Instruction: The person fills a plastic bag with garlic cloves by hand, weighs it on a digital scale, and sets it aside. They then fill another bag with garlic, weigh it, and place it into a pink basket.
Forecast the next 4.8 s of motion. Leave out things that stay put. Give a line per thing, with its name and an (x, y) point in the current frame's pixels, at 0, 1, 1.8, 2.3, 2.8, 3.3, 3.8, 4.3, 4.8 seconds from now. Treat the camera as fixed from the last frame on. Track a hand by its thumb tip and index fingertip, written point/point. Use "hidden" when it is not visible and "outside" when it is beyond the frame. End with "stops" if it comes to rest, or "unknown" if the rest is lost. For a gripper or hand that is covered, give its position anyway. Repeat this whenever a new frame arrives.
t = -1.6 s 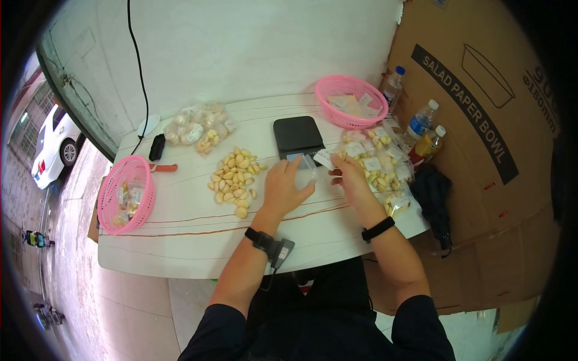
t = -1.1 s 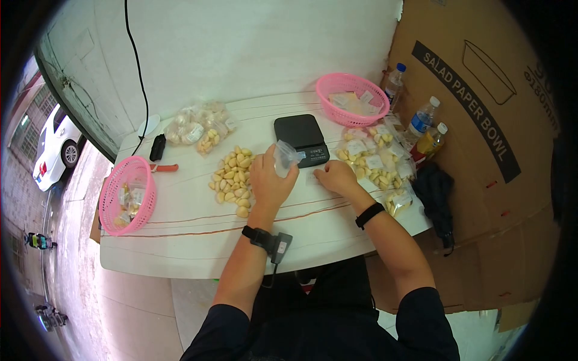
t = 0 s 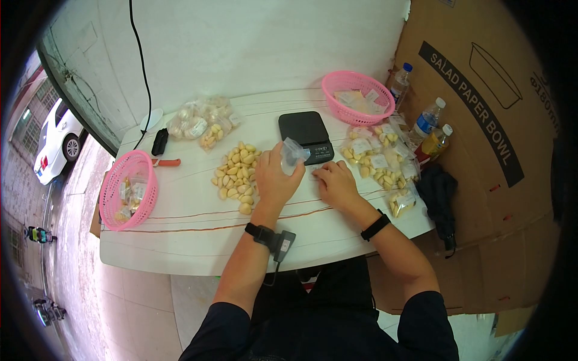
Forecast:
small clear plastic zip bag: (293, 155) (293, 155) (293, 155) (293, 155) (293, 155) (293, 155) (286, 152) (202, 153) (214, 166)
left hand: (299, 162)/(283, 144) (299, 162)/(283, 144) (299, 162)/(283, 144) (299, 162)/(284, 144) (298, 162)/(283, 144) (299, 162)/(284, 144) (296, 158)/(274, 139) (214, 150)/(199, 144) (228, 168)/(209, 156)
right hand: (323, 181)/(316, 174) (315, 186)/(314, 171) (308, 189)/(312, 168) (310, 188)/(313, 168) (311, 187)/(317, 166) (313, 189)/(317, 169) (317, 185)/(319, 176) (318, 183)/(321, 182) (312, 188)/(312, 176)

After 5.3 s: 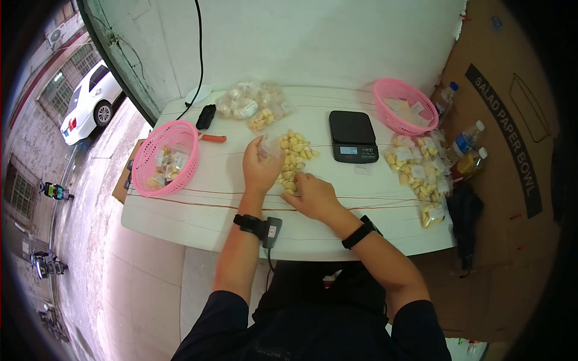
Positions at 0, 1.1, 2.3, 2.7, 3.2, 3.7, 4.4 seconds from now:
small clear plastic zip bag: (268, 149) (289, 158) (260, 146) (268, 149) (287, 157) (262, 148) (267, 148)
left hand: (282, 153)/(264, 138) (300, 166)/(286, 144) (271, 148)/(264, 136) (279, 152)/(270, 138) (296, 162)/(283, 141) (278, 150)/(266, 136) (278, 150)/(268, 136)
right hand: (286, 195)/(298, 182) (314, 185)/(324, 179) (312, 178)/(312, 172) (289, 177)/(295, 173) (305, 156)/(313, 154) (306, 151)/(308, 149) (285, 171)/(297, 162)

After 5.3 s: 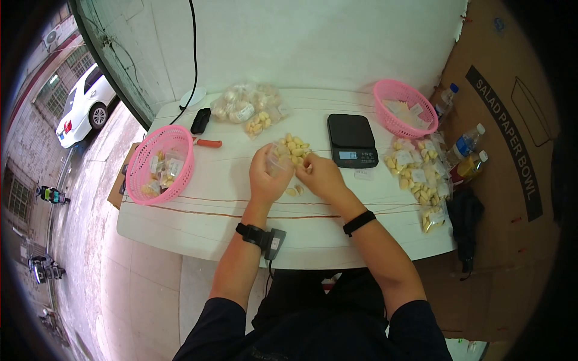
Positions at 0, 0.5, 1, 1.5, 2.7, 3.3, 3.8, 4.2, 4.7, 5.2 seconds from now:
small clear plastic zip bag: (277, 159) (290, 168) (291, 169) (290, 167) (276, 156) (277, 157) (285, 162) (294, 168) stops
peeled garlic clove: (305, 166) (309, 157) (296, 158) hidden hidden hidden hidden hidden hidden hidden
peeled garlic clove: hidden hidden hidden hidden hidden (311, 166) (310, 165) (305, 153) (299, 155) hidden
left hand: (287, 161)/(275, 144) (302, 175)/(290, 148) (303, 176)/(292, 150) (304, 174)/(290, 149) (289, 158)/(270, 143) (290, 159)/(271, 143) (295, 165)/(279, 146) (304, 175)/(292, 150) stops
right hand: (298, 167)/(307, 168) (293, 156)/(300, 159) (299, 161)/(305, 162) (300, 162)/(295, 155) (307, 175)/(318, 161) (307, 171)/(313, 160) (311, 170)/(316, 165) (306, 155)/(304, 155) (302, 162)/(302, 165) (303, 166)/(300, 169)

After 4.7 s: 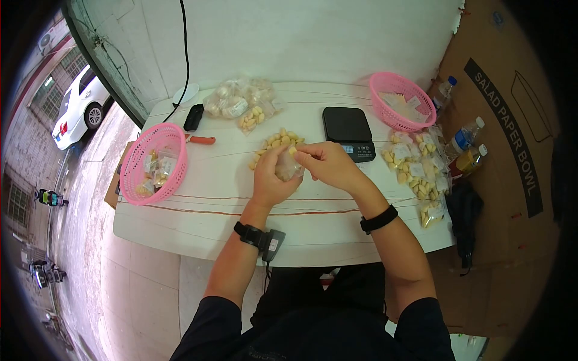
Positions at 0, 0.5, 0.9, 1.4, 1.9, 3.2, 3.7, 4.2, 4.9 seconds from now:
small clear plastic zip bag: (288, 165) (287, 163) (265, 152) (267, 151) (279, 157) (269, 152) (274, 155) (284, 163) (286, 162)
left hand: (299, 173)/(287, 145) (298, 171)/(285, 144) (279, 153)/(261, 139) (278, 153)/(264, 138) (287, 160)/(272, 141) (281, 156)/(267, 138) (284, 159)/(271, 140) (298, 170)/(284, 144) (298, 167)/(280, 142)
right hand: (296, 158)/(297, 161) (297, 162)/(294, 165) (303, 160)/(312, 154) (289, 170)/(302, 151) (301, 165)/(309, 157) (289, 164)/(297, 151) (295, 168)/(303, 155) (295, 161)/(296, 148) (290, 182)/(289, 166)

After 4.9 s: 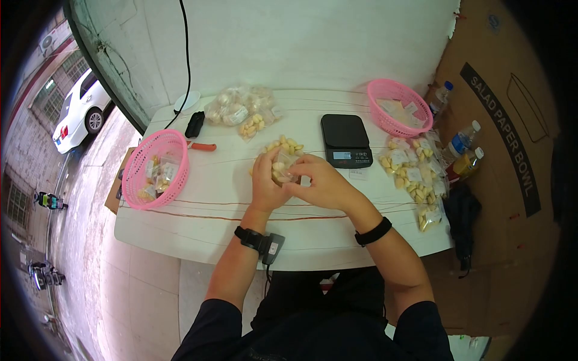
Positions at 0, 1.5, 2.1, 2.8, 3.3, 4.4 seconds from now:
small clear plastic zip bag: (285, 169) (354, 166) (351, 173) (351, 174) (353, 169) (346, 126)
left hand: (298, 173)/(280, 149) (350, 160)/(357, 156) (348, 167)/(353, 165) (343, 161)/(355, 163) (344, 163)/(352, 161) (334, 178)/(338, 173)
right hand: (289, 187)/(288, 173) (372, 171)/(370, 160) (370, 172)/(366, 162) (367, 161)/(365, 168) (366, 159)/(365, 168) (364, 118)/(373, 116)

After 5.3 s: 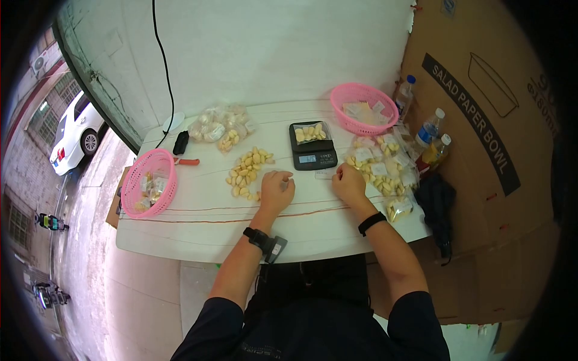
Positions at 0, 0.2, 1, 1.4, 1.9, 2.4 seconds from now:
small clear plastic zip bag: (311, 133) (311, 133) (316, 130) (318, 131) (313, 127) (292, 161)
left hand: (290, 181)/(291, 176) (290, 181)/(290, 175) (311, 135)/(302, 116) (318, 143)/(312, 120) (315, 134)/(304, 116) (294, 172)/(288, 149)

